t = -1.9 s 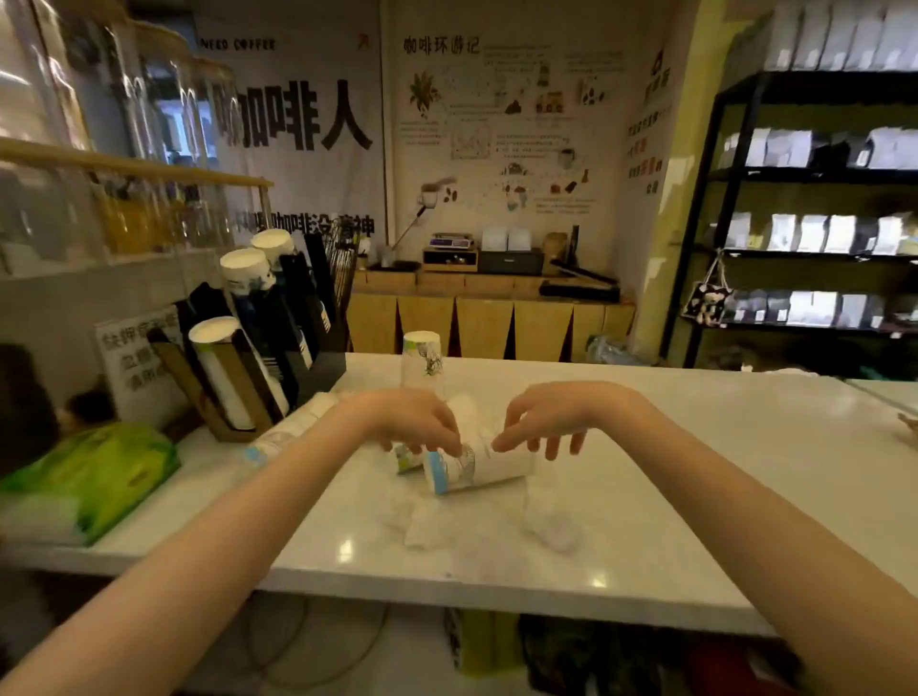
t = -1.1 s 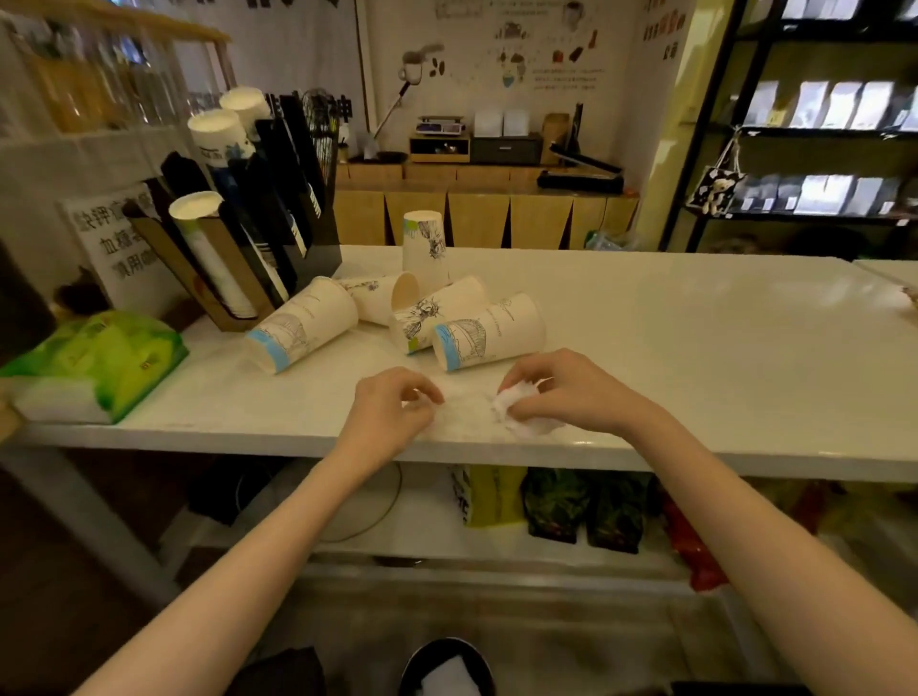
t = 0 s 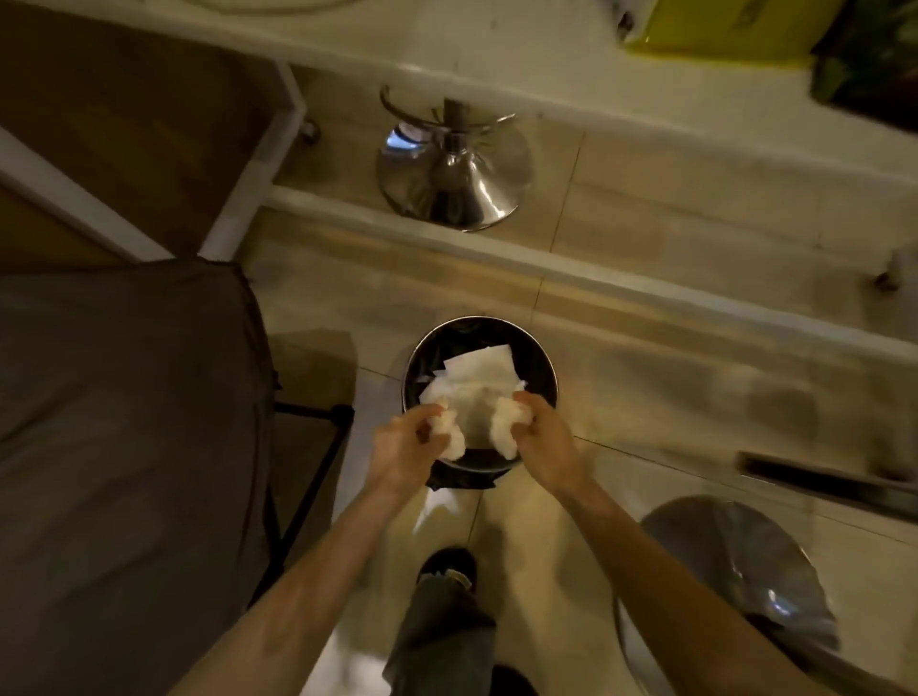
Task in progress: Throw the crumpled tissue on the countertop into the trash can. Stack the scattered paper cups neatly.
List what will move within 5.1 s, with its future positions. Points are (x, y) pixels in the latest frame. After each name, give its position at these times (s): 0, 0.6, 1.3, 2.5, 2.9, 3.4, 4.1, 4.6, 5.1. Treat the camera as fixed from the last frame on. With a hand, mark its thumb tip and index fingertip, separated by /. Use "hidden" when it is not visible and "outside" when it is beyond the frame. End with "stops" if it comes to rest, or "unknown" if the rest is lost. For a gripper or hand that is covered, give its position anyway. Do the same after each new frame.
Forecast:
crumpled white tissue: (506, 426) (525, 433) hidden hidden hidden hidden hidden hidden hidden
left hand: (446, 435)/(439, 406) (500, 427)/(468, 352) unknown
right hand: (519, 425)/(513, 398) (532, 394)/(535, 345) unknown

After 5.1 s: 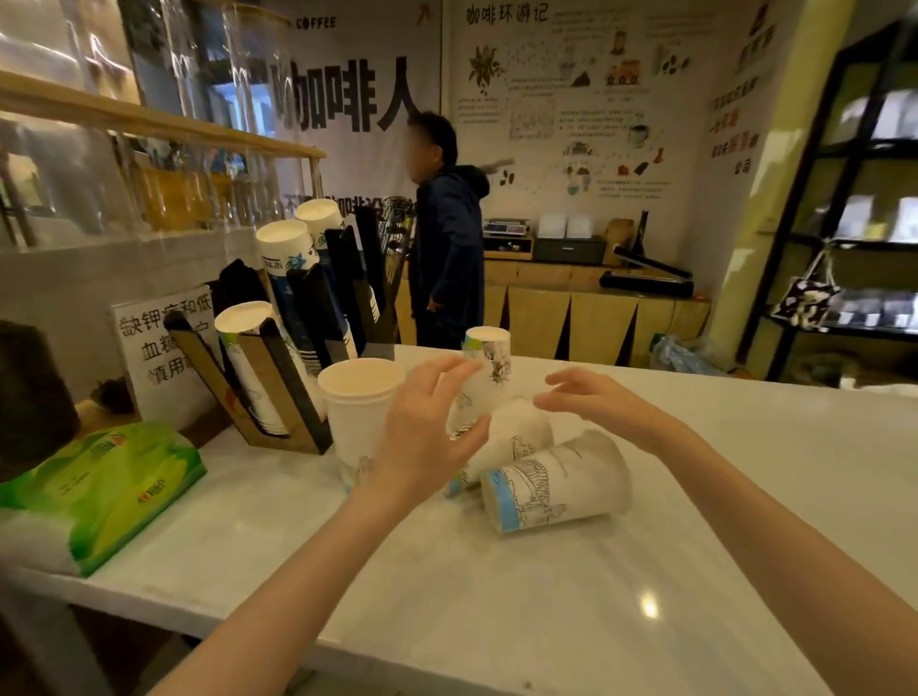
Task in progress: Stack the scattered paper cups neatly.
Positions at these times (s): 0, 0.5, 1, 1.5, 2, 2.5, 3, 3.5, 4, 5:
white paper cup with blue band: (363, 423) (363, 423) (363, 423) (363, 423) (360, 425) (361, 423) (401, 345) (474, 239) (519, 258) (502, 353)
white paper cup with green band: (505, 438) (502, 435) (470, 325) (348, 327) (363, 373) hidden hidden hidden hidden hidden
paper cup with blue band and bridge drawing: (556, 484) (553, 475) (563, 404) (484, 307) (387, 287) (363, 368) hidden hidden hidden hidden
short stack of green-banded paper cups: (483, 372) (483, 372) (483, 372) (483, 372) (483, 372) (483, 372) (483, 372) (483, 372) (483, 372) (497, 422)
left hand: (488, 409)/(474, 356) (509, 458)/(481, 417) (483, 353)/(443, 288) (386, 360)/(328, 311) (384, 388)/(344, 353) (387, 417)/(345, 369) (409, 391)/(360, 337) (450, 227)/(387, 167) (505, 254)/(451, 206) (505, 361)/(482, 321)
right hand: (528, 399)/(537, 379) (587, 472)/(565, 443) (566, 357)/(552, 353) (495, 257)/(506, 240) (391, 252)/(420, 211) (353, 390)/(363, 332) (432, 318)/(446, 282) (497, 303)/(484, 279) (500, 344)/(506, 300) (488, 427)/(488, 391)

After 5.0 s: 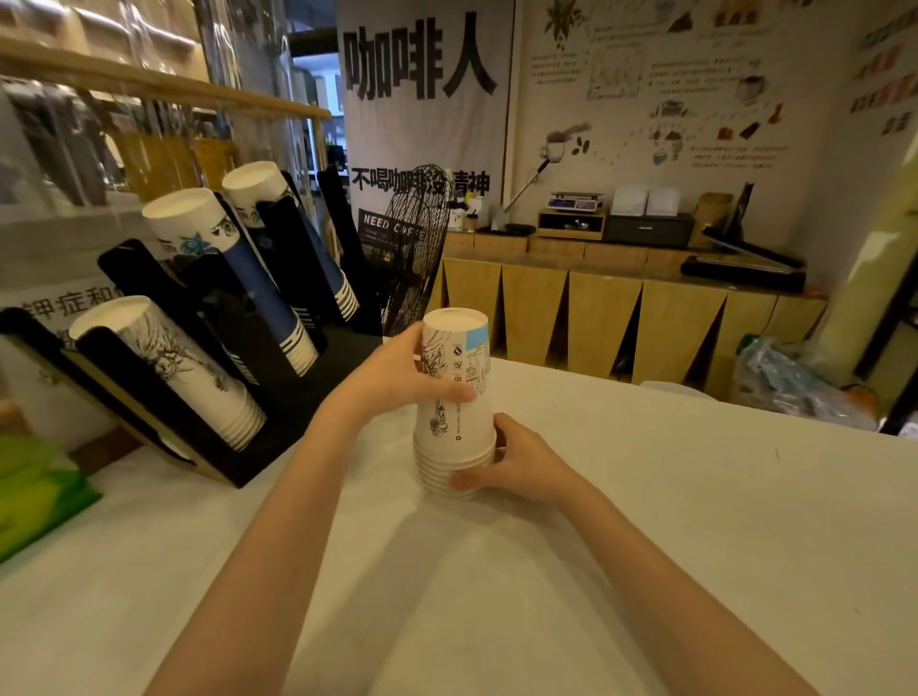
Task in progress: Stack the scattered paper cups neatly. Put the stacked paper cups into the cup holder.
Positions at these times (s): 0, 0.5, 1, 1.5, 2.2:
white paper cup with blue band: (455, 387) (456, 391) (418, 285) (32, 74) (12, 271)
short stack of green-banded paper cups: (450, 479) (448, 480) (344, 367) outside hidden
left hand: (473, 392)/(457, 329) (452, 436)/(443, 398) (365, 318)/(352, 276) (9, 228)/outside (37, 290)/(44, 238)
right hand: (446, 479)/(466, 420) (447, 439)/(478, 387) (386, 345)/(404, 318) (55, 186)/(146, 166) (51, 282)/(128, 272)

